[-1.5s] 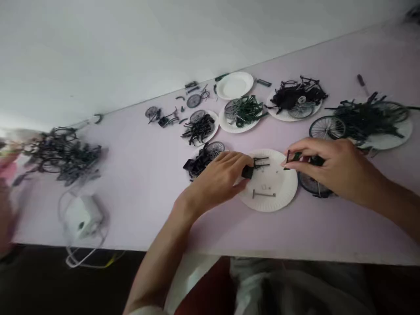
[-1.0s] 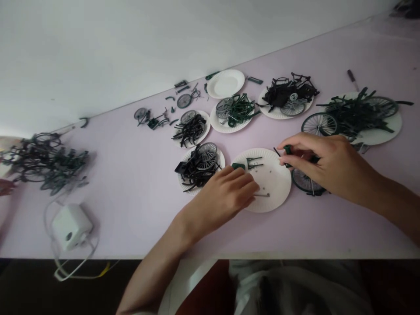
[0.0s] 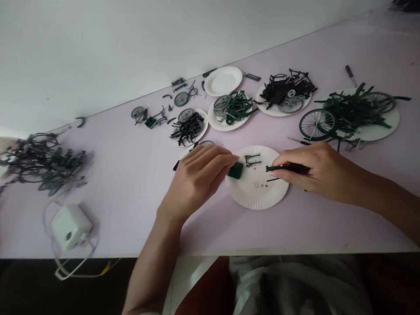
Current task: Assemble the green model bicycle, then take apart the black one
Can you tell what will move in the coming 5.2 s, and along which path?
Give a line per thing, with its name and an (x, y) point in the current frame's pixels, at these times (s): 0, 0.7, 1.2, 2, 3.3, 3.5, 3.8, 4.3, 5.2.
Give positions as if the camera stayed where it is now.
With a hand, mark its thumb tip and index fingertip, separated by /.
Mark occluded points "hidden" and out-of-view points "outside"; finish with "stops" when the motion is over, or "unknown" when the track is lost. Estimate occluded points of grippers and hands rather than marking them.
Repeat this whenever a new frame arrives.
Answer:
green bicycle rack piece: (285, 169) (284, 175) (286, 176) (300, 138) (271, 168) stops
thin silver rod: (257, 185) (257, 175) (276, 157) (317, 120) hidden hidden hidden hidden hidden
small wire clip: (256, 185) (256, 185) hidden hidden hidden hidden hidden (254, 169) (255, 166)
left hand: (232, 166)/(239, 164) (249, 178)/(253, 179) (252, 183)/(269, 178) (258, 189)/(261, 190) (250, 181)/(257, 184) (246, 175)/(256, 180) (246, 174)/(256, 176) (249, 173)/(255, 179) (250, 171)/(256, 176)
right hand: (273, 174)/(274, 174) (268, 182)/(266, 179) (266, 182)/(265, 184) (291, 136)/(295, 146) (265, 173)/(272, 178) (266, 169)/(269, 182) (268, 166)/(270, 183) (266, 171)/(270, 187) (267, 177)/(281, 194)

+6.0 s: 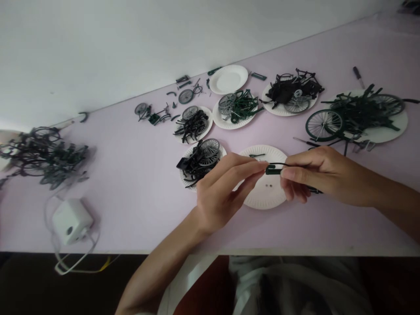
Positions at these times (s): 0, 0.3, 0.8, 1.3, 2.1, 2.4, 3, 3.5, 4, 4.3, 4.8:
green bicycle rack piece: (280, 168) (280, 168) (279, 170) (280, 174) (282, 161) (279, 168) (276, 171) (276, 171) (274, 173) (273, 178) (273, 179)
left hand: (258, 173)/(270, 169) (257, 172)/(263, 168) (257, 176)/(259, 187) (251, 185)/(258, 200) (254, 166)/(258, 163) (267, 171)/(252, 157) (265, 171)/(251, 159) (265, 172)/(253, 164) (265, 171)/(253, 165) (265, 175)/(250, 168) (262, 179)/(254, 169)
right hand: (277, 178)/(289, 197) (276, 179)/(289, 197) (279, 182)/(294, 198) (278, 183)/(295, 199) (281, 166)/(280, 178) (280, 172)/(272, 174) (279, 174)/(267, 173) (277, 176)/(273, 183) (280, 176)/(270, 176) (286, 170)/(277, 178) (284, 169)/(275, 168)

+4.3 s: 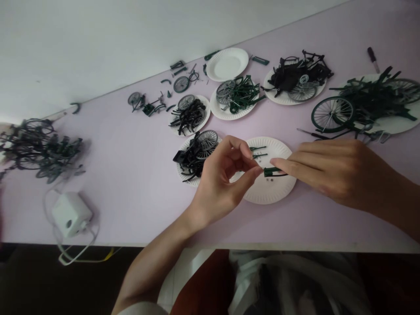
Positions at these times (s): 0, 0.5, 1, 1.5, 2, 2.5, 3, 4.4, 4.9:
green bicycle rack piece: (276, 172) (275, 174) (276, 174) (274, 177) (275, 169) (275, 167) (275, 167) (250, 153) (264, 155)
left hand: (267, 170)/(250, 162) (263, 174)/(254, 163) (258, 176)/(255, 168) (255, 176)/(257, 171) (265, 172)/(268, 166) (263, 172)/(269, 170) (261, 169)/(267, 168) (252, 156)/(254, 158) (262, 164)/(263, 167)
right hand: (289, 165)/(279, 173) (288, 163)/(277, 162) unknown

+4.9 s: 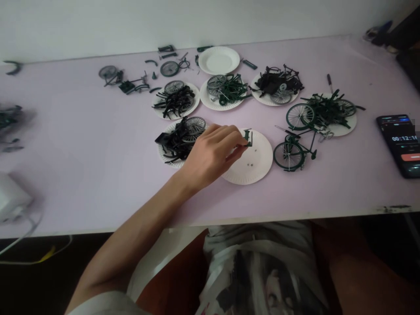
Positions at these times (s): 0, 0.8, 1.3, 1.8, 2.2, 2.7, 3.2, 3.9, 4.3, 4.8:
green model bicycle: (299, 142) (297, 147) (295, 160) (292, 152) (290, 149) (278, 148) (251, 118) (284, 113) (281, 114) (284, 111)
green bicycle rack piece: (247, 138) (241, 137) (239, 134) (240, 135) (242, 135) stops
left hand: (245, 146)/(245, 148) (237, 142)/(239, 143) (236, 142)/(240, 144) (237, 146)/(241, 145) (243, 149)/(245, 147) (268, 167)/(266, 156) (267, 143)/(246, 142) (253, 156)/(261, 153) (256, 158)/(256, 162) (251, 157)/(252, 161)

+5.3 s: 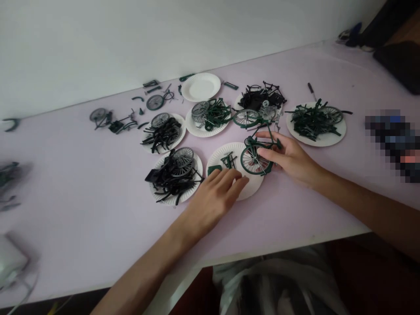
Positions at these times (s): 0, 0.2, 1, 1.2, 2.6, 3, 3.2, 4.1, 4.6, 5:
green model bicycle: (259, 140) (257, 139) (245, 157) (244, 160) (244, 161) (244, 162) (244, 163) stops
left hand: (238, 186)/(247, 183) (234, 185)/(243, 180) (246, 188)/(246, 185) (248, 191)/(248, 188) stops
right hand: (257, 148)/(255, 135) (256, 152)/(254, 136) (248, 172)/(243, 156) (248, 175)/(241, 159) (248, 177)/(241, 161) (248, 176)/(241, 160) (248, 177)/(241, 161) (248, 178)/(242, 161) (247, 178)/(241, 163) (248, 178)/(241, 164)

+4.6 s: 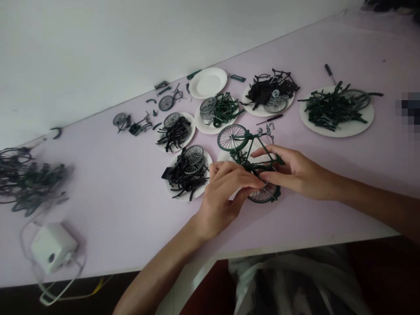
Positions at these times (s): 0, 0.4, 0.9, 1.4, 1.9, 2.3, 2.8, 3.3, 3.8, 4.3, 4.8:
left hand: (259, 186)/(262, 187) (259, 185)/(261, 186) (260, 188)/(264, 189) (263, 195)/(269, 196) (263, 194)/(266, 192) (263, 193)/(266, 194) (265, 192)/(267, 190) (257, 188)/(262, 190) (258, 191)/(266, 192) (265, 193)/(267, 191) (264, 197)/(269, 200)
right hand: (258, 175)/(251, 159) (258, 175)/(251, 160) (258, 176)/(252, 163) (259, 176)/(252, 163) (258, 178)/(251, 164) (260, 178)/(253, 164) (259, 176)/(254, 165) (259, 175)/(252, 159) (259, 170)/(256, 163) (260, 169)/(260, 166) (261, 170)/(263, 170)

